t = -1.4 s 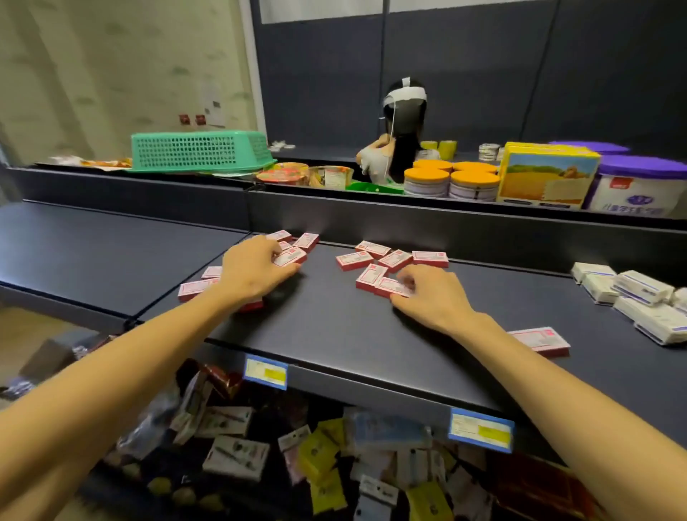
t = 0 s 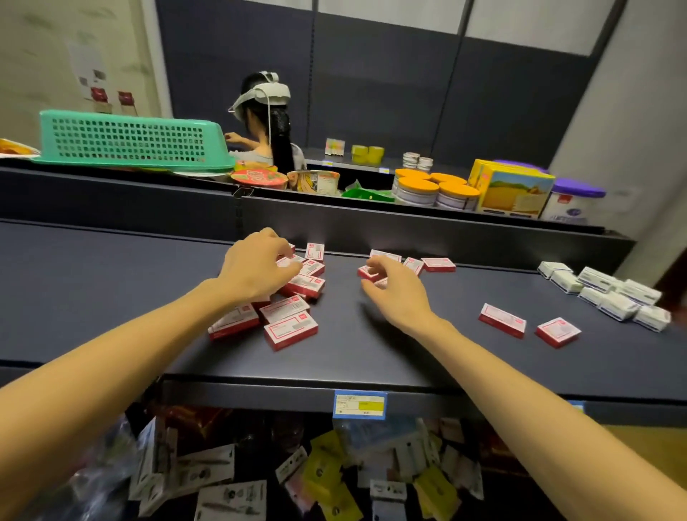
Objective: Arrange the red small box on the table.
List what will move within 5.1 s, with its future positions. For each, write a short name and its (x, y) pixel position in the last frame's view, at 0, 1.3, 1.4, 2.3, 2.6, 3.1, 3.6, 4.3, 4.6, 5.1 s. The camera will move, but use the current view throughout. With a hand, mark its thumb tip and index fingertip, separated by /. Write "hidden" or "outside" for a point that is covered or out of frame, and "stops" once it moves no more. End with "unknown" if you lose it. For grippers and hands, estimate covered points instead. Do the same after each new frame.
small red and white box: (368, 272) (368, 265) (359, 258) (259, 260) (259, 277) (246, 274) stops
small red and white box: (385, 256) (384, 256) (383, 252) (304, 264) (299, 283) (302, 260) (308, 266) (308, 266) (308, 266) hidden
left hand: (302, 260)/(293, 256) (375, 271)/(365, 256) (364, 265)/(355, 253) (265, 259)/(262, 249) (268, 281)/(272, 256) (257, 265)/(264, 253) (283, 249)/(282, 249) (404, 290)/(385, 268) (417, 276)/(394, 262) (426, 270)/(408, 256)
right hand: (366, 280)/(367, 264) (388, 259)/(392, 245) (388, 255)/(393, 241) (298, 268)/(317, 253) (289, 283)/(324, 260) (298, 257)/(316, 240) (313, 251)/(330, 243) (464, 308)/(481, 290) (454, 291)/(473, 271) (422, 268)/(449, 257)

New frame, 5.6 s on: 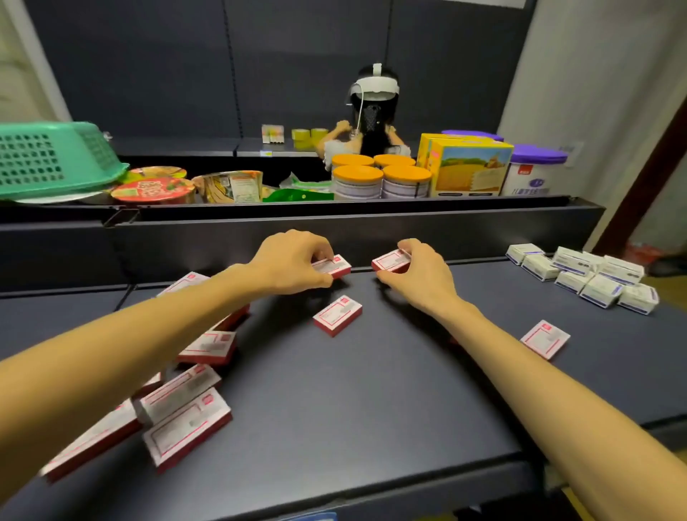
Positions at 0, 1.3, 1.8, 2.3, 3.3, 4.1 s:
small red and white box: (332, 265) (191, 289) (151, 310) stops
small red and white box: (392, 261) (215, 303) stops
small red and white box: (467, 341) (467, 341) (467, 341) (489, 340) (296, 302) (118, 344)
small red and white box: (545, 339) (545, 339) (545, 339) (545, 334) (369, 315) (200, 336)
left hand: (334, 278)/(331, 258) (188, 296)/(193, 289) (369, 333)/(369, 306) (507, 352)/(494, 326) (314, 310)/(318, 275) (140, 349)/(144, 327)
right hand: (379, 273)/(399, 245) (281, 311)/(311, 277) (501, 360)/(541, 323) (533, 343)/(564, 306) (355, 335)/(378, 288) (173, 357)/(214, 319)

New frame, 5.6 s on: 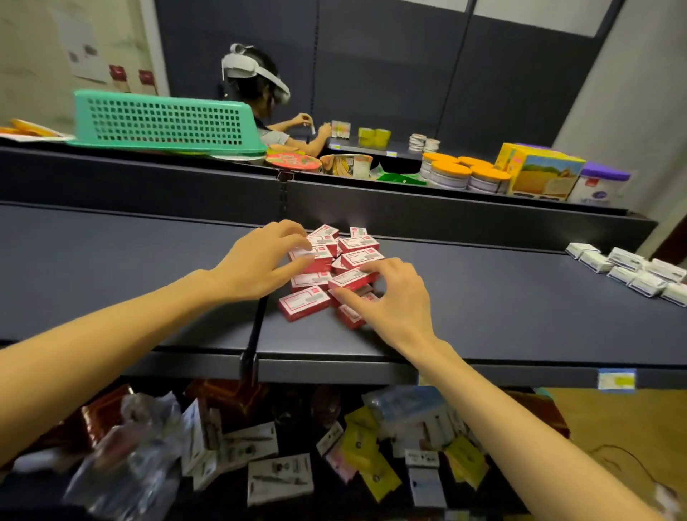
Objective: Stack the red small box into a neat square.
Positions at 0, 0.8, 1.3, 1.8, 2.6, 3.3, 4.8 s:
small red and white box: (353, 278) (331, 297) (317, 286) (294, 307) stops
small red and white box: (305, 302) (290, 304) (288, 306) (282, 313) (300, 317) stops
small red and white box: (353, 314) (353, 314) (353, 314) (358, 307) (365, 297) (355, 288) (369, 305)
left hand: (313, 257)/(311, 248) (296, 315)/(302, 283) (296, 317)/(295, 251) (296, 321)/(301, 269) (291, 314)/(300, 283) stops
right hand: (338, 287)/(361, 268) (331, 312)/(344, 278) (319, 295)/(335, 267) (301, 325)/(309, 288) (348, 310)/(380, 272) (342, 285)/(360, 293) (340, 311)/(366, 298)

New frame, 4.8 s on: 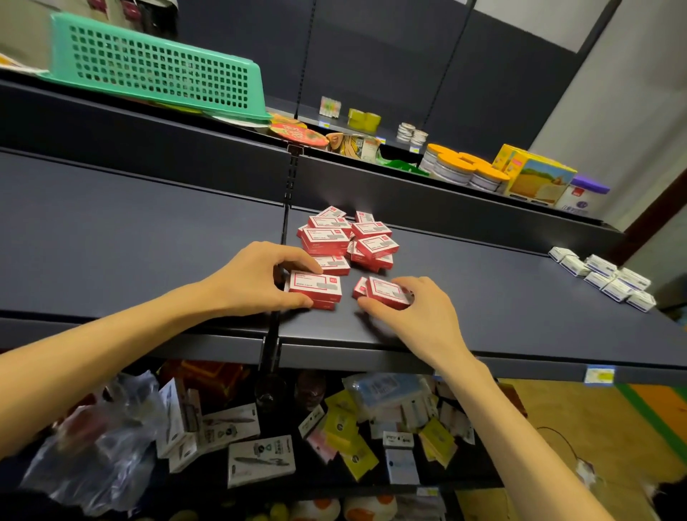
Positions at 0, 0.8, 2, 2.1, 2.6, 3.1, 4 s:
small red and white box: (388, 292) (382, 316) (373, 305) (366, 312) (363, 310) (389, 292) (366, 287)
small red and white box: (361, 288) (361, 288) (361, 288) (361, 288) (361, 288) (379, 308) (363, 309)
right hand: (363, 298)/(384, 285) (361, 332)/(379, 281) (350, 320)/(379, 266) (343, 326)/(380, 268) (356, 338)/(348, 274) (364, 301)/(400, 262) (352, 308)/(374, 268)

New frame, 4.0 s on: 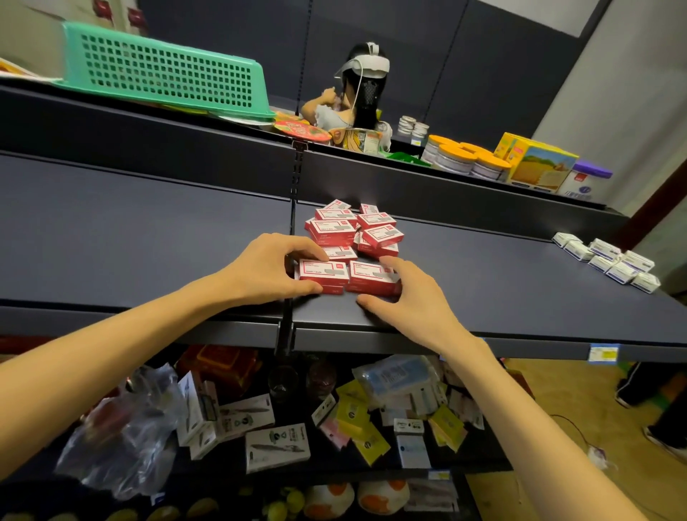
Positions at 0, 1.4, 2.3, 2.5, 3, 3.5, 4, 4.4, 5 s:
small red and white box: (374, 273) (369, 278) (371, 278) (371, 278) (374, 280) (375, 284) stops
small red and white box: (372, 288) (368, 293) (366, 292) (370, 292) (375, 296) (372, 300) stops
left hand: (321, 287)/(325, 255) (326, 289)/(332, 256) (344, 295)/(343, 261) (351, 292)/(343, 261) (347, 301)/(343, 256) (323, 299)/(323, 272) (329, 298)/(329, 268) (330, 232)/(319, 215) (331, 240)/(326, 222)
right hand: (361, 294)/(380, 257) (361, 292)/(360, 263) (364, 292)/(362, 263) (363, 294)/(361, 265) (367, 298)/(363, 271) (372, 299)/(366, 274) (372, 298)/(368, 273) (392, 239)/(396, 223) (378, 252)/(371, 227)

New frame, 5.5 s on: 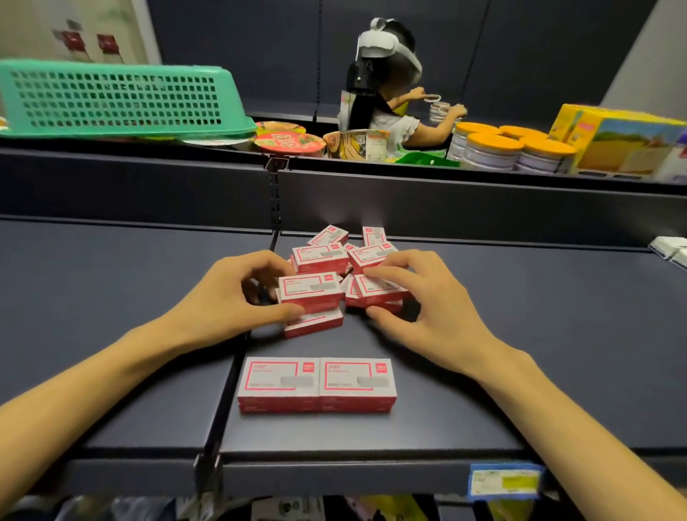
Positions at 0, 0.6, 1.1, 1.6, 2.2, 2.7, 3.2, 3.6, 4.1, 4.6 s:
small red and white box: (311, 302) (312, 309) (312, 309) (312, 309) (310, 309) (301, 326) (295, 337) (289, 348) hidden hidden
small red and white box: (379, 286) (381, 285) (385, 284) (385, 286) (395, 295) (383, 325) (369, 332) (363, 340) (354, 341) (357, 344)
small red and white box: (374, 301) (374, 301) (374, 301) (374, 301) (372, 309) (366, 344) (348, 347) hidden hidden hidden
small red and white box: (310, 287) (311, 293) (311, 293) (310, 293) (309, 294) (300, 310) (296, 319) (291, 331) stops
small red and white box: (313, 321) (313, 321) (313, 321) (313, 321) (313, 321) (301, 342) (298, 350) hidden hidden hidden
left hand: (300, 309)/(296, 276) (299, 317)/(300, 279) (300, 316)/(302, 278) (296, 312)/(302, 278) (302, 332)/(304, 284) (284, 335)/(301, 299) (282, 343)/(300, 313) (276, 322)/(295, 327) (298, 335)/(295, 328) (270, 433)/(291, 305)
right hand: (373, 309)/(370, 268) (373, 308)/(373, 267) (372, 304)/(374, 267) (374, 308)/(377, 268) (382, 313)/(385, 279) (388, 328)/(376, 298) (373, 328)/(362, 312) (368, 331)/(355, 321) (356, 332)/(348, 326) (352, 427)/(354, 313)

